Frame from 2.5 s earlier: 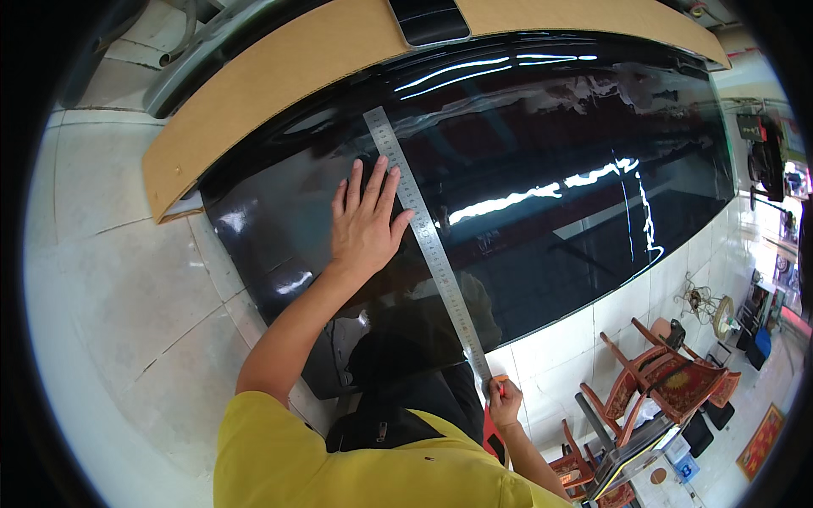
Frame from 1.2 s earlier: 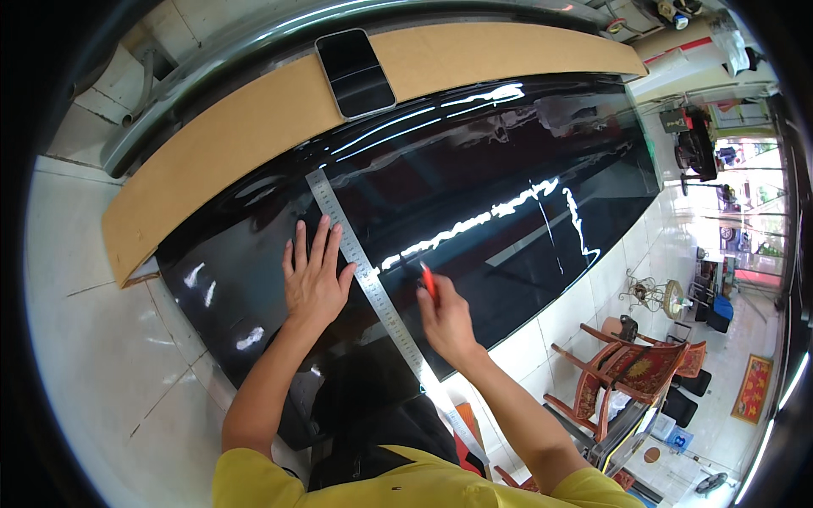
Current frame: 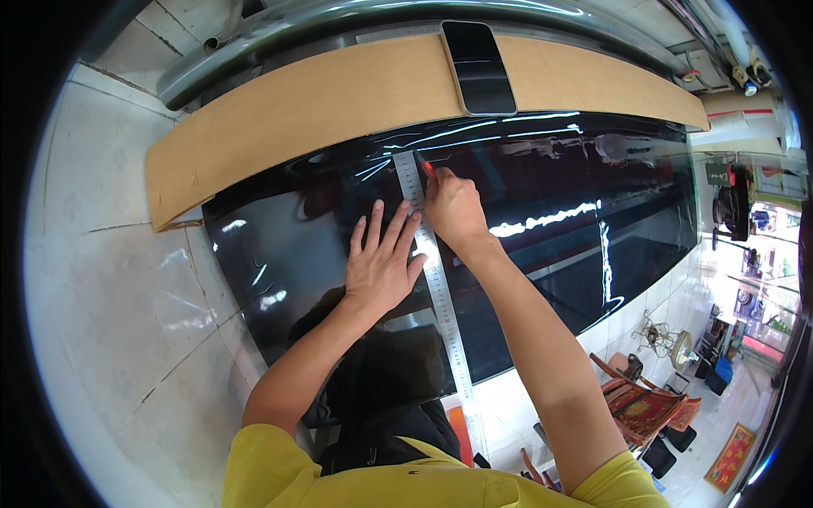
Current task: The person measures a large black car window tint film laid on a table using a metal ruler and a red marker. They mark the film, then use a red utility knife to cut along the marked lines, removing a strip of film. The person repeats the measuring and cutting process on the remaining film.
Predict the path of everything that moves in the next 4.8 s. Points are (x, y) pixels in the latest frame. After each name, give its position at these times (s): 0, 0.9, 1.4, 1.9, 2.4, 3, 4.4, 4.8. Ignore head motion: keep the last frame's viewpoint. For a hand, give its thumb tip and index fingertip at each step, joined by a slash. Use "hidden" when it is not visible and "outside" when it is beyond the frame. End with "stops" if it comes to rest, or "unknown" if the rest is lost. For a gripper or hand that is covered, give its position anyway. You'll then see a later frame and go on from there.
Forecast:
long metal ruler: (443, 311) (445, 317) (448, 329) (447, 323) (501, 394) (590, 184) (616, 68) (616, 68)
red utility knife: (429, 170) (432, 196) (446, 262) (463, 399) (550, 431) (694, 163) (693, 125) (468, 179)
left hand: (421, 256)/(414, 214) (422, 255)/(415, 215) (422, 254)/(416, 211) (414, 249)/(411, 209) (444, 368)/(455, 323) (435, 255)/(431, 202) (327, 187)/(327, 148) (304, 206)/(292, 173)
right hand: (430, 184)/(436, 186) (435, 218)/(439, 214) (452, 286)/(455, 279) (454, 411)/(468, 396) (544, 437)/(551, 424) (695, 181)/(691, 157) (684, 123)/(681, 115) (483, 184)/(467, 170)

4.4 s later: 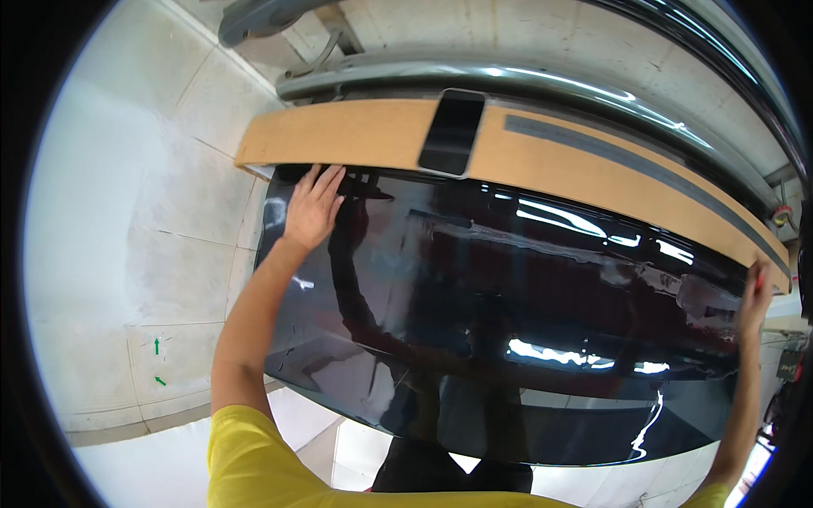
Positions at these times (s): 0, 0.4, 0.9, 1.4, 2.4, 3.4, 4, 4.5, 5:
red utility knife: (761, 276) (445, 242) (363, 215) (343, 208) (356, 198) (359, 200) (278, 178) (280, 180) (296, 181)
black tint film sheet: (362, 298) (362, 298) (362, 298) (362, 298) (362, 298) (376, 295) (406, 299) (417, 301) (414, 300)
left hand: (342, 199)/(348, 171) (328, 206)/(329, 179) (321, 221)/(316, 195) (312, 206)/(305, 185) (307, 196)/(302, 180) (277, 185)/(273, 185) (288, 182)/(292, 186) stops
right hand: (751, 271)/(752, 260) (456, 252)/(447, 234) (381, 213)/(367, 199) (362, 206)/(347, 194) (371, 202)/(362, 188) (369, 210)/(369, 198) (290, 184)/(296, 182) (287, 182)/(293, 179) (304, 181)/(310, 180)

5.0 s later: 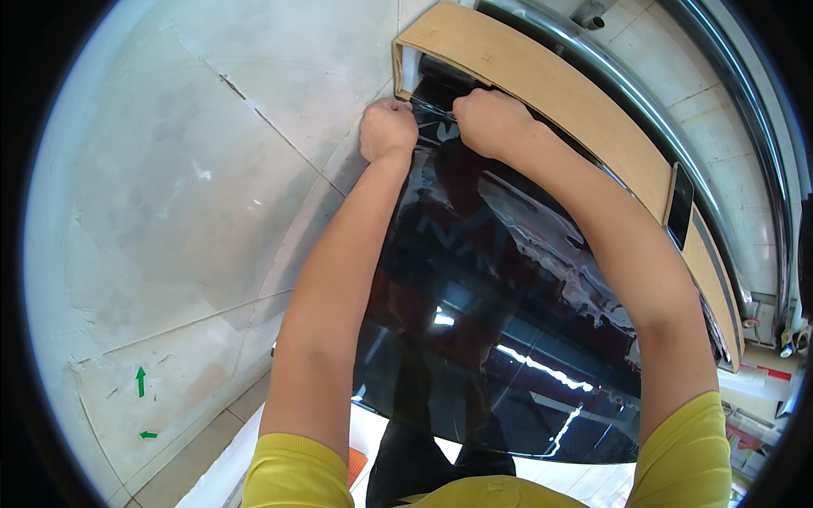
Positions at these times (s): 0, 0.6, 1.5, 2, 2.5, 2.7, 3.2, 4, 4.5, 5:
red utility knife: (452, 114) (558, 177) (643, 260) (668, 290) (675, 300) (677, 302) stops
black tint film sheet: (457, 286) (457, 279) (408, 264) (383, 256) stops
left hand: (405, 106)/(404, 111) (394, 102)/(389, 104) (368, 90)/(356, 93) (345, 81)/(332, 85) (340, 82)/(328, 85) (341, 81)/(330, 86) (340, 81)/(328, 83) (337, 80)/(327, 82) (342, 82)/(332, 83) (345, 82)/(333, 84)
right hand: (473, 124)/(472, 126) (577, 195)/(575, 199) (655, 274)/(654, 272) (677, 306)/(677, 302) (683, 314)/(683, 311) (683, 316)/(683, 314) (685, 315)/(684, 314) stops

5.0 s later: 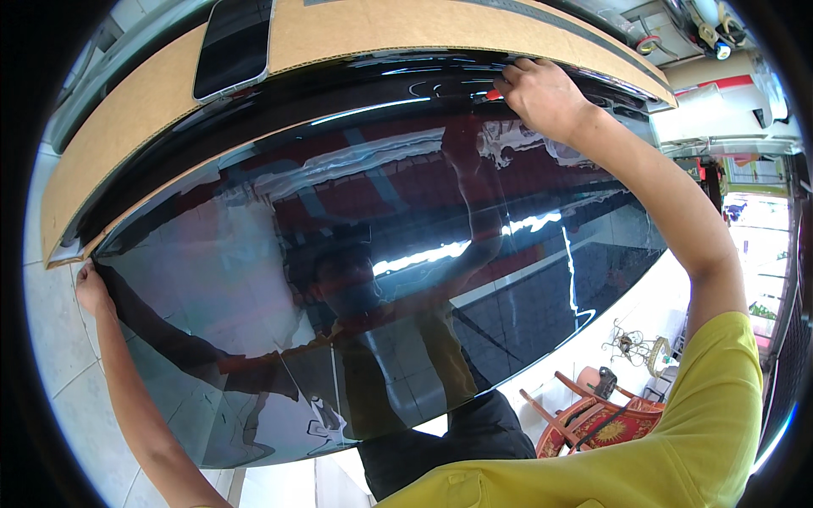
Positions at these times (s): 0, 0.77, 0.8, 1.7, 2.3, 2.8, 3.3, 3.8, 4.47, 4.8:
red utility knife: (493, 95) (493, 93) (492, 93) (491, 94) (515, 107) (232, 173) (230, 159) (228, 157) (222, 156) (217, 157)
black tint film sheet: (210, 324) (210, 321) (210, 321) (208, 320) (212, 319) (195, 339) (202, 333) (202, 334) (205, 334) (208, 338)
left hand: (89, 258)/(90, 264) (89, 258)/(90, 264) (89, 258)/(90, 264) (87, 260)/(89, 268) (90, 260)/(91, 270) (198, 188)/(191, 163) (209, 174)/(201, 165) (204, 163)/(205, 139) (210, 163)/(209, 133) (218, 164)/(211, 132)
right hand: (519, 96)/(508, 84) (515, 95)/(506, 81) (515, 95)/(506, 81) (509, 97)/(509, 88) (543, 119)/(532, 105) (260, 170)/(258, 160) (261, 154)/(256, 149) (255, 154)/(251, 147) (244, 155)/(241, 146) (236, 154)/(232, 142)

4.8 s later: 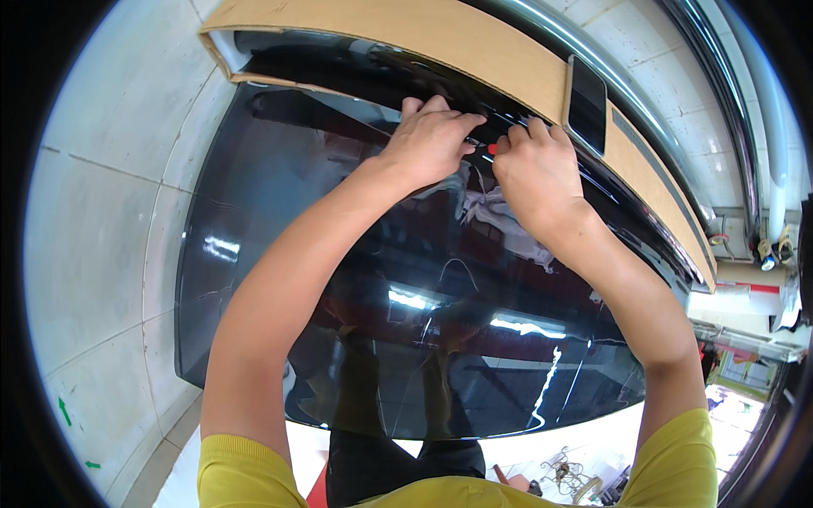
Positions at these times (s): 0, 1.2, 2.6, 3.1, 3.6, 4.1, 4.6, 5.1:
red utility knife: (493, 149) (613, 272) (454, 422) (392, 430) (396, 460) (399, 487) outside outside
black tint film sheet: (324, 267) (344, 264) (326, 273) (357, 286) (374, 362) outside hidden hidden
left hand: (465, 145)/(481, 120) (461, 151)/(460, 143) (468, 148)/(461, 139) (422, 136)/(434, 119) (351, 128)/(353, 119) unknown
right hand: (514, 164)/(515, 153) (609, 272)/(613, 263) (439, 413)/(433, 406) (397, 432)/(403, 406) (389, 455)/(400, 434) (371, 486)/(411, 469) outside outside

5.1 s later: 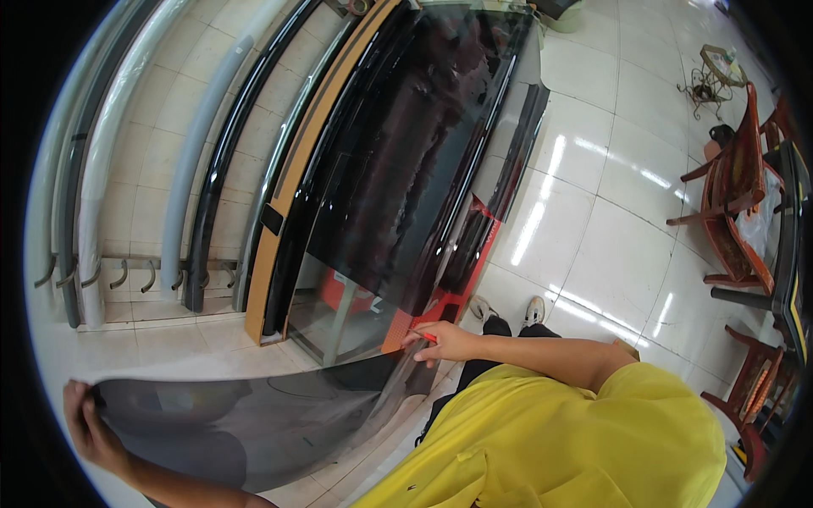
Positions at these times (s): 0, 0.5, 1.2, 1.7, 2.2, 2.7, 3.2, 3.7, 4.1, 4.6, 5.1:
red utility knife: (428, 337) (491, 269) (515, 200) (507, 200) (507, 199) (513, 200) (499, 189) (496, 190) (504, 187) (497, 190) (485, 193)
black tint film sheet: (260, 425) (292, 296) (389, 216) (385, 219) (388, 227) (390, 235) (387, 229) (387, 229) (384, 231) (384, 227) (376, 233)
black tint film sheet: (394, 210) (394, 210) (394, 210) (394, 210) (394, 210) (394, 210) (394, 210) (406, 215) (395, 226) (395, 221) (388, 229)
left hand: (83, 400)/(75, 383) (153, 196)/(151, 191) (313, 148)/(310, 147) (337, 155)/(335, 156) (340, 181)/(329, 174) (339, 190)/(331, 183) (339, 189)/(331, 182) (338, 193)/(328, 186) (326, 255)/(308, 255) (320, 250)/(315, 249) (315, 269)/(313, 267)
right hand: (416, 357)/(404, 344) (471, 283)/(474, 283) (507, 215)/(511, 216) (497, 216)/(496, 213) (498, 215)/(499, 213) (506, 213)/(506, 211) (491, 198)/(491, 191) (486, 198)/(489, 201) (490, 198)/(496, 202) (483, 198)/(490, 202) (471, 203)/(479, 208)

